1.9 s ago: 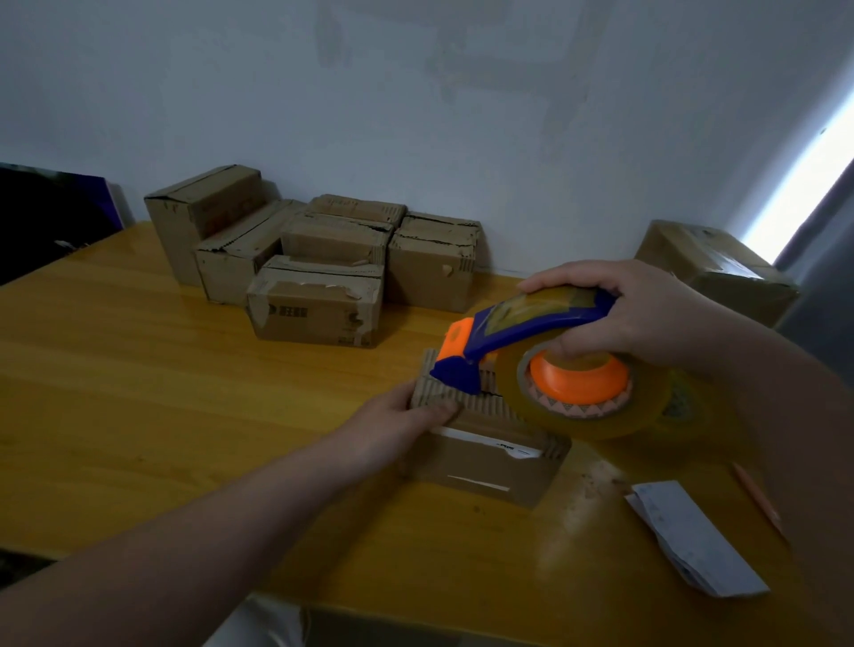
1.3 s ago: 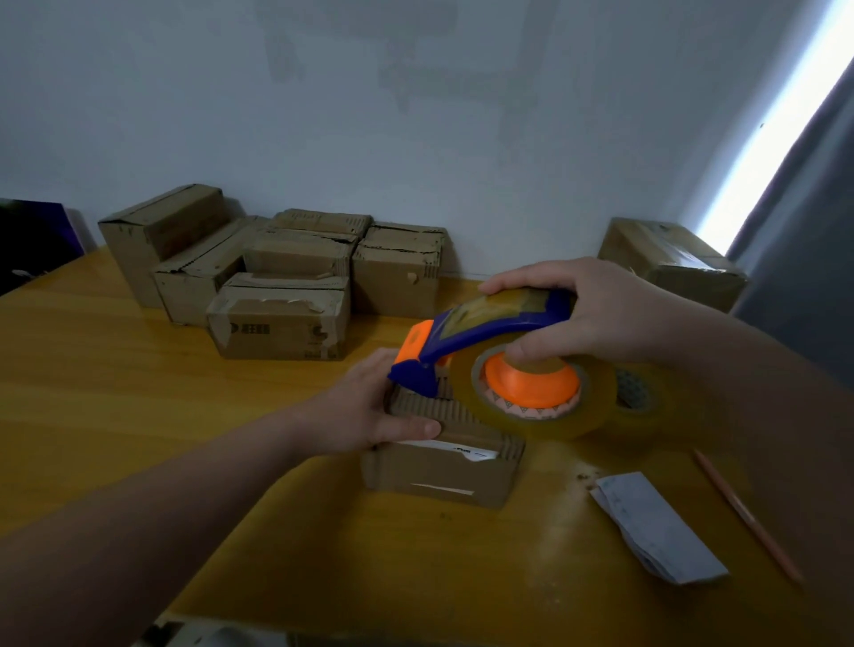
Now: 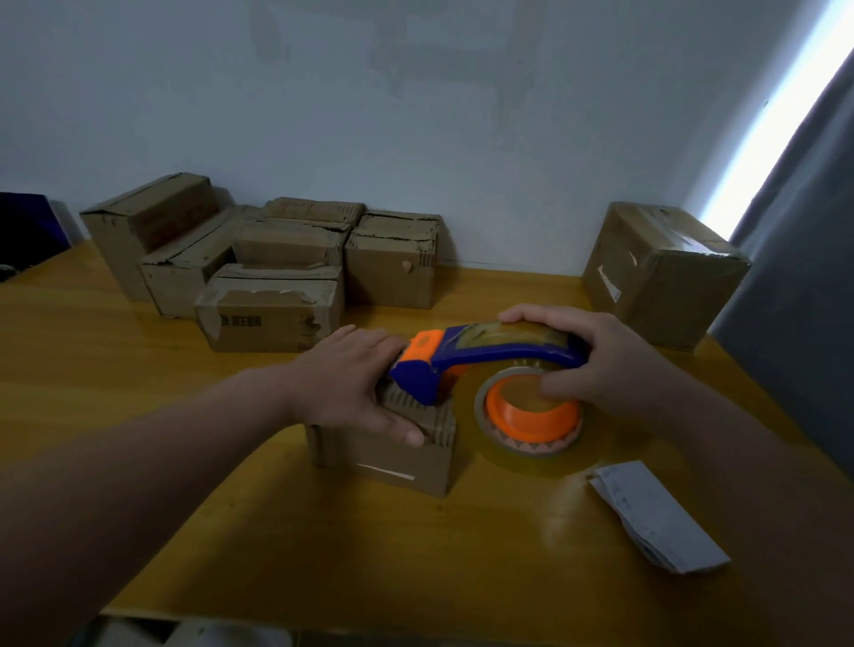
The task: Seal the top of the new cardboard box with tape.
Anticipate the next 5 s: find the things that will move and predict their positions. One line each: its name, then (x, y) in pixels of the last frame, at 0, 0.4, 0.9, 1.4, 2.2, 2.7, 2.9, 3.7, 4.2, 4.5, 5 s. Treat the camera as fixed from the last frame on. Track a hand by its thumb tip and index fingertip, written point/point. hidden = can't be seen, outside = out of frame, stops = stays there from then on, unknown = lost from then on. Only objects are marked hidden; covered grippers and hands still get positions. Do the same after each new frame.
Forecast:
small cardboard box: (384, 427) (392, 424) (393, 420) (386, 407) (400, 408) (391, 400) (390, 400) (385, 398) (394, 388) (397, 385) (413, 383)
blue and orange tape dispenser: (507, 380) (569, 406) (556, 431) (546, 438) (607, 499) (533, 458) (538, 461) (535, 462) (546, 420) (553, 424) (552, 398)
left hand: (425, 432)/(432, 352) (423, 435)/(414, 347) (425, 434)/(384, 331) (452, 437)/(454, 351) (435, 437)/(455, 357) (431, 431)/(459, 354) (431, 431)/(459, 353) (437, 425)/(457, 351) (452, 393)/(439, 328) (442, 405)/(441, 325) (422, 398)/(442, 336)
right hand: (522, 387)/(496, 316) (585, 427)/(554, 346) (585, 467)/(552, 377) (565, 472)/(553, 386) (624, 556)/(590, 438) (510, 447)/(500, 390) (511, 453)/(486, 386) (501, 477)/(509, 445) (520, 426)/(543, 354) (534, 425)/(556, 353) (546, 420)/(563, 331)

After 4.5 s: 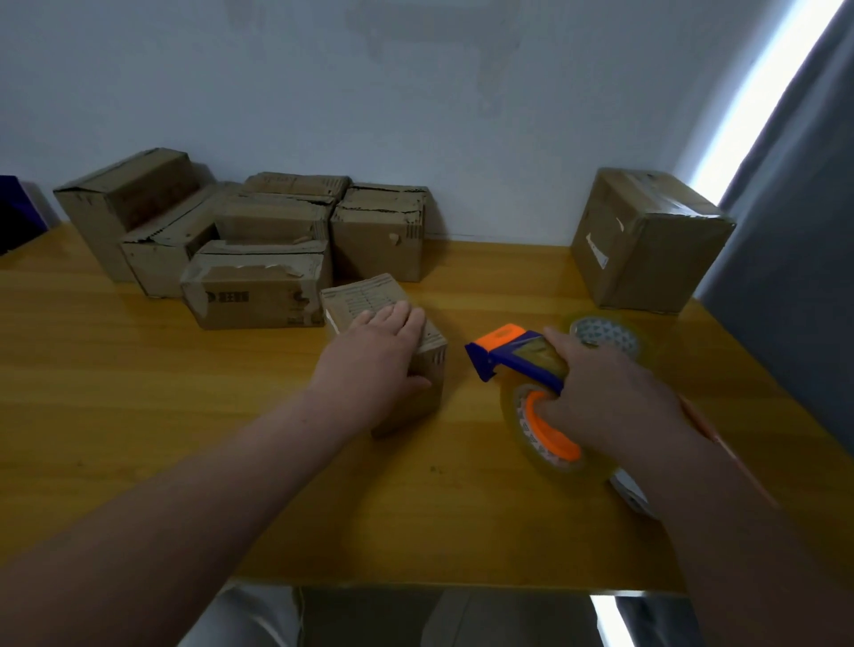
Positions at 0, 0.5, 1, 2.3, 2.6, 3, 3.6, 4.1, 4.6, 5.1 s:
small cardboard box: (387, 351) (402, 347) (395, 351) (395, 351) (395, 351) (395, 351) (396, 348) (398, 338) (395, 332) (412, 339)
blue and orange tape dispenser: (540, 384) (538, 357) (511, 334) (519, 383) (519, 388) (507, 398) (499, 403) (502, 403) (482, 409) (555, 433)
left hand: (432, 370)/(429, 292) (411, 362)/(430, 302) (423, 288)/(430, 309) (325, 309)/(322, 331) (331, 328)/(330, 346) (340, 353)/(340, 366) (327, 349)/(354, 354) (413, 382)/(398, 318) (403, 388)/(416, 329) (406, 369)/(418, 332)
right hand: (522, 385)/(543, 315) (533, 379)/(549, 292) (514, 374)/(527, 258) (524, 422)/(500, 323) (529, 422)/(497, 328) (521, 430)/(489, 341) (514, 436)/(482, 341) (513, 437)/(484, 343) (475, 440)/(465, 337) (552, 471)/(525, 369)

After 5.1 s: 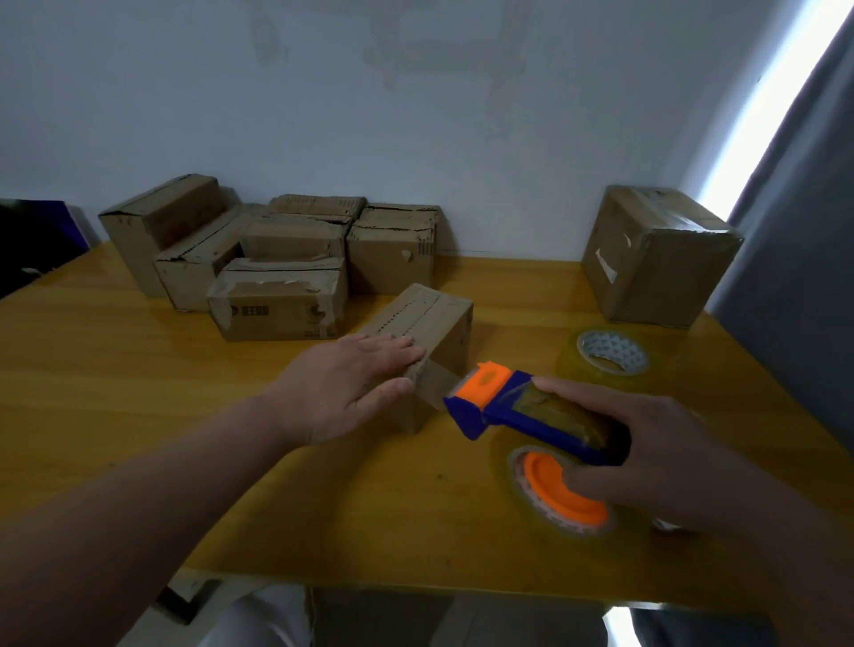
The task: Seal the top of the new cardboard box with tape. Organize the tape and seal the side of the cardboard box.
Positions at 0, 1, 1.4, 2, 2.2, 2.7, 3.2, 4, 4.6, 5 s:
small cardboard box: (418, 350) (411, 347) (413, 352) (389, 356) (390, 355) (402, 359) (401, 358) stops
blue and orange tape dispenser: (550, 438) (499, 459) (526, 382) (537, 401) (554, 396) (570, 389) stops
left hand: (412, 377)/(426, 343) (400, 357)/(424, 342) (394, 382)/(431, 331) (387, 364)/(408, 329) (398, 362)/(412, 334) (414, 367)/(420, 357) (415, 376)/(421, 358) (416, 382)/(420, 368) (397, 397)/(422, 342) (381, 387)/(370, 302)
right hand: (551, 476)/(524, 378) (480, 445)/(448, 411) (499, 377)/(514, 323) (509, 431)/(507, 352) (533, 420)/(525, 345) (457, 401)/(460, 339) (430, 435)/(451, 366) (374, 459)/(437, 382) (393, 455)/(419, 380) (382, 384)/(384, 361)

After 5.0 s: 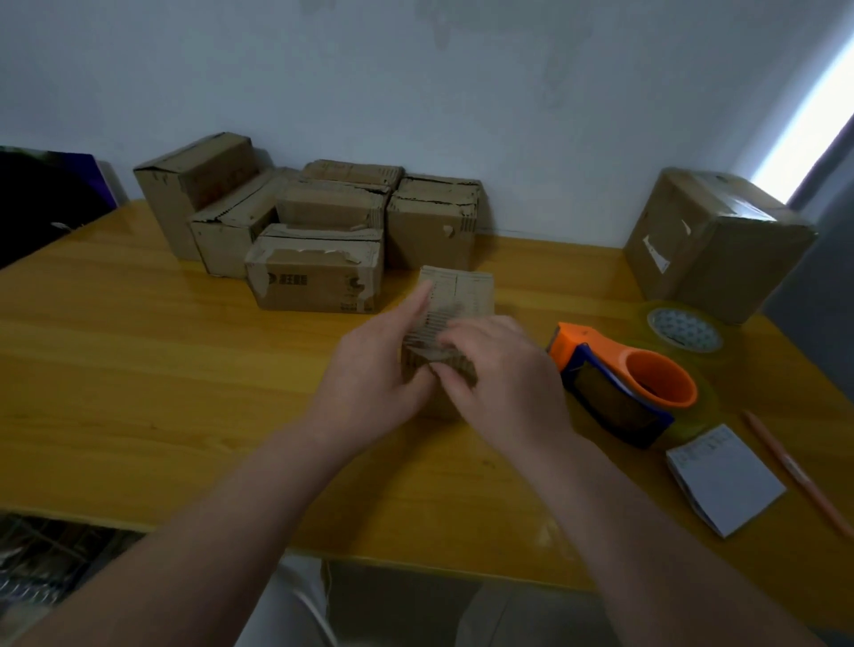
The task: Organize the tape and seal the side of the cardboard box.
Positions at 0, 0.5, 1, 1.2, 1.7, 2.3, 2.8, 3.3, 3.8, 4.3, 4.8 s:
small cardboard box: (448, 340) (461, 340) (459, 350) (460, 356) (454, 368) (451, 365) (453, 363) (452, 364) (469, 367) (457, 369) (445, 360)
blue and orange tape dispenser: (628, 384) (628, 384) (628, 384) (628, 384) (628, 384) (628, 384) (628, 384) (628, 384) (628, 384) (625, 372) (603, 334)
left hand: (437, 368)/(430, 278) (470, 363)/(423, 264) (467, 371)/(441, 283) (460, 385)/(454, 303) (423, 385)/(429, 351) (382, 405)/(423, 345) (375, 395)/(423, 352) (375, 385)/(424, 352) (509, 330)/(460, 313) (486, 365)/(479, 276) (510, 341)/(517, 302)
right hand: (437, 365)/(439, 341) (472, 265)/(474, 276) (473, 275)/(477, 288) (471, 295)/(474, 302) (432, 398)/(420, 365) (438, 448)/(403, 359) (470, 469)/(423, 400) (451, 447)/(407, 382) (552, 385)/(544, 367) (612, 384)/(613, 326) (559, 342)/(593, 308)

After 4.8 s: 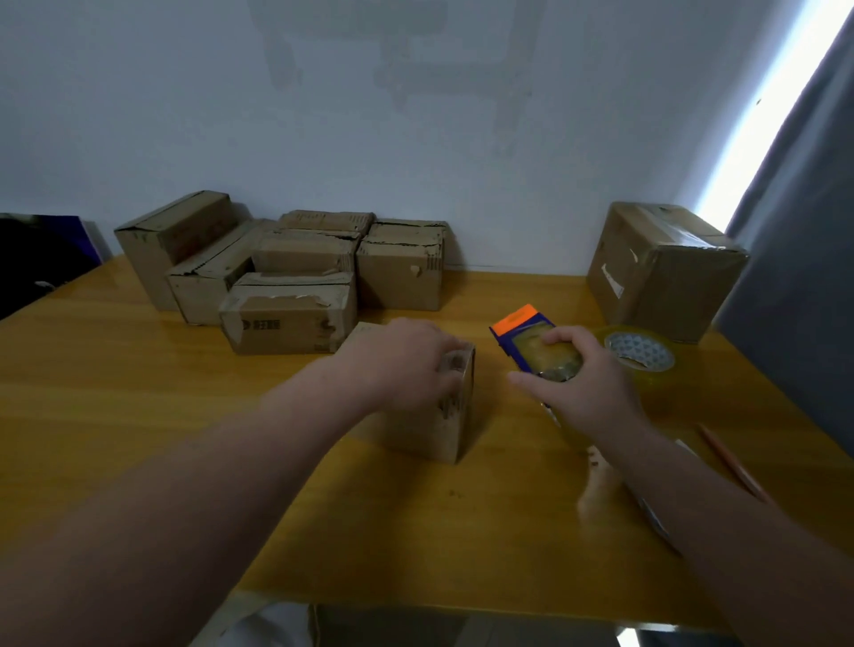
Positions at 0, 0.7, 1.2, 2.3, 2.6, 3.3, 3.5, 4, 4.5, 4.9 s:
small cardboard box: (407, 394) (425, 373) (422, 373) (419, 374) (419, 374) (419, 374) (419, 374) (416, 372) (416, 364) (399, 359)
blue and orange tape dispenser: (547, 360) (544, 378) (554, 349) (550, 380) (564, 398) (539, 414) (537, 415) (530, 419) (527, 419) (501, 418)
left hand: (464, 371)/(471, 334) (407, 380)/(452, 373) (441, 358)/(452, 347) (340, 319)/(348, 329) (355, 338)/(359, 359) (367, 369)/(369, 389) (363, 373)/(370, 388) (361, 381)/(379, 384) (438, 393)/(426, 348) (424, 391)/(431, 349)
right hand: (510, 370)/(540, 337) (532, 389)/(562, 349) (555, 375)/(573, 304) (549, 401)/(544, 311) (575, 428)/(554, 336) (555, 444)/(533, 362) (552, 449)/(530, 364) (541, 455)/(522, 365) (542, 454)/(523, 368) (508, 453)/(495, 366)

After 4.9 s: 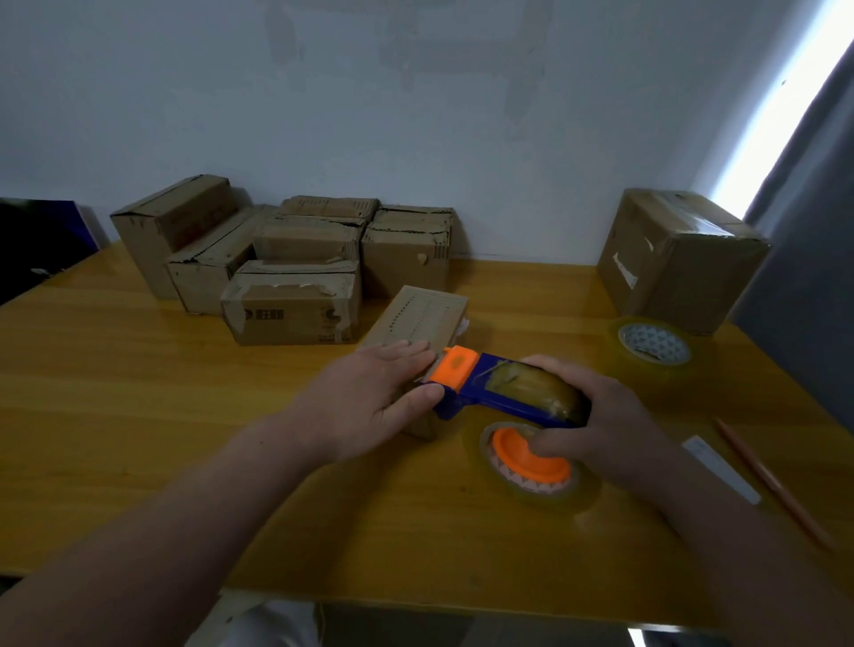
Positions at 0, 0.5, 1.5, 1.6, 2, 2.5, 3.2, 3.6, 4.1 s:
small cardboard box: (411, 352) (418, 352) (426, 356) (427, 356) (425, 358) (420, 359) (403, 363) (402, 364) (421, 412)
blue and orange tape dispenser: (520, 416) (547, 415) (534, 427) (536, 428) (565, 447) (552, 383) stops
left hand: (441, 387)/(442, 342) (443, 401)/(439, 347) (438, 347)/(436, 343) (439, 345)/(435, 345) (427, 355)/(441, 344) (400, 377)/(444, 336) (413, 373)/(445, 327) (415, 327)/(437, 310) (427, 294)/(449, 285)
right hand: (526, 451)/(511, 360) (552, 445)/(535, 347) (518, 418)/(492, 368) (518, 414)/(494, 376) (531, 429)/(520, 394) (521, 402)/(529, 343) (410, 467)/(438, 365) (426, 415)/(456, 324) (424, 443)/(480, 296)

